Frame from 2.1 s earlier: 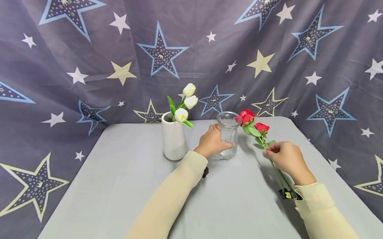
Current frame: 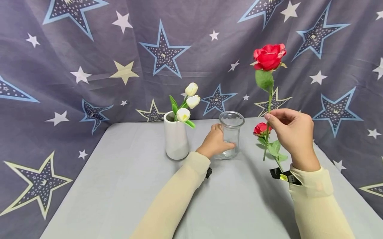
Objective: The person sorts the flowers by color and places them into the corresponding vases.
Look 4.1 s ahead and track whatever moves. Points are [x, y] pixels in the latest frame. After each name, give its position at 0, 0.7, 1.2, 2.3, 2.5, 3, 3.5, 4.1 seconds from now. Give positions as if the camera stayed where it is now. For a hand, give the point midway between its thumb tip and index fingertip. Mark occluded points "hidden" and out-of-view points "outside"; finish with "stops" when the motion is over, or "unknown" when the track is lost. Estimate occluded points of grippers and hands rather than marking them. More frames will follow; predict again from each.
red rose with short stem: [269, 85] [284, 75] [296, 76] [300, 77] [293, 80] [278, 85] [265, 91] [257, 95]
right hand: [261, 114] [266, 103] [268, 100] [264, 100] [261, 101] [252, 105] [244, 110] [239, 113]

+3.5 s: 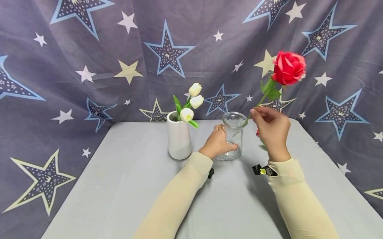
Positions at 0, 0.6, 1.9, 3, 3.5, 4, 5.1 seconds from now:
red rose with short stem: [269, 92] [260, 96] [249, 99] [245, 101] [243, 100] [245, 100] [246, 100]
right hand: [247, 111] [242, 114] [235, 118] [234, 119] [234, 120] [237, 119] [256, 126]

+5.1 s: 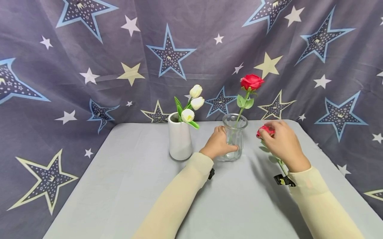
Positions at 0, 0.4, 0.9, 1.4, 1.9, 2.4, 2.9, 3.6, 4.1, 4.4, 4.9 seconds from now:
red rose with long leafy stem: [269, 148] [269, 148] [269, 148] [269, 148] [269, 148] [269, 148] [277, 149] [276, 149] [277, 149] [278, 148] [276, 146]
right hand: [255, 127] [260, 132] [267, 141] [274, 153] [275, 163] [277, 167] [279, 170] [279, 170] [280, 170] [282, 170] [281, 167]

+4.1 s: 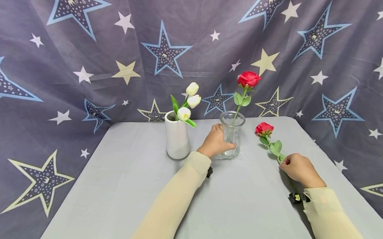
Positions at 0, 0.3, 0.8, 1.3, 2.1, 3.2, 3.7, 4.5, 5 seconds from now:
red rose with long leafy stem: [274, 147] [275, 147] [275, 145] [280, 142] [283, 134] [288, 122] [288, 113] [290, 101] [293, 92]
right hand: [278, 168] [279, 167] [279, 165] [282, 160] [280, 152] [281, 140] [280, 134] [280, 125] [280, 118]

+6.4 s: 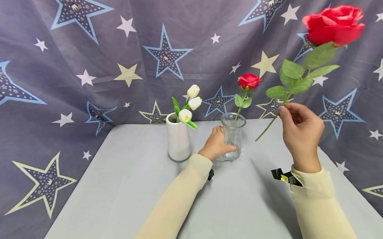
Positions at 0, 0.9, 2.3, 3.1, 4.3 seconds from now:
red rose with long leafy stem: [301, 78] [310, 85] [303, 87] [279, 95] [258, 103]
right hand: [277, 106] [277, 104] [267, 107] [250, 115] [238, 121]

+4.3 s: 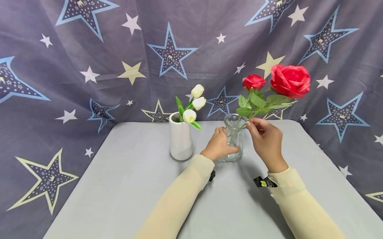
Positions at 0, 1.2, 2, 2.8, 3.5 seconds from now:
red rose with long leafy stem: [263, 104] [257, 108] [256, 108] [263, 108] [270, 112]

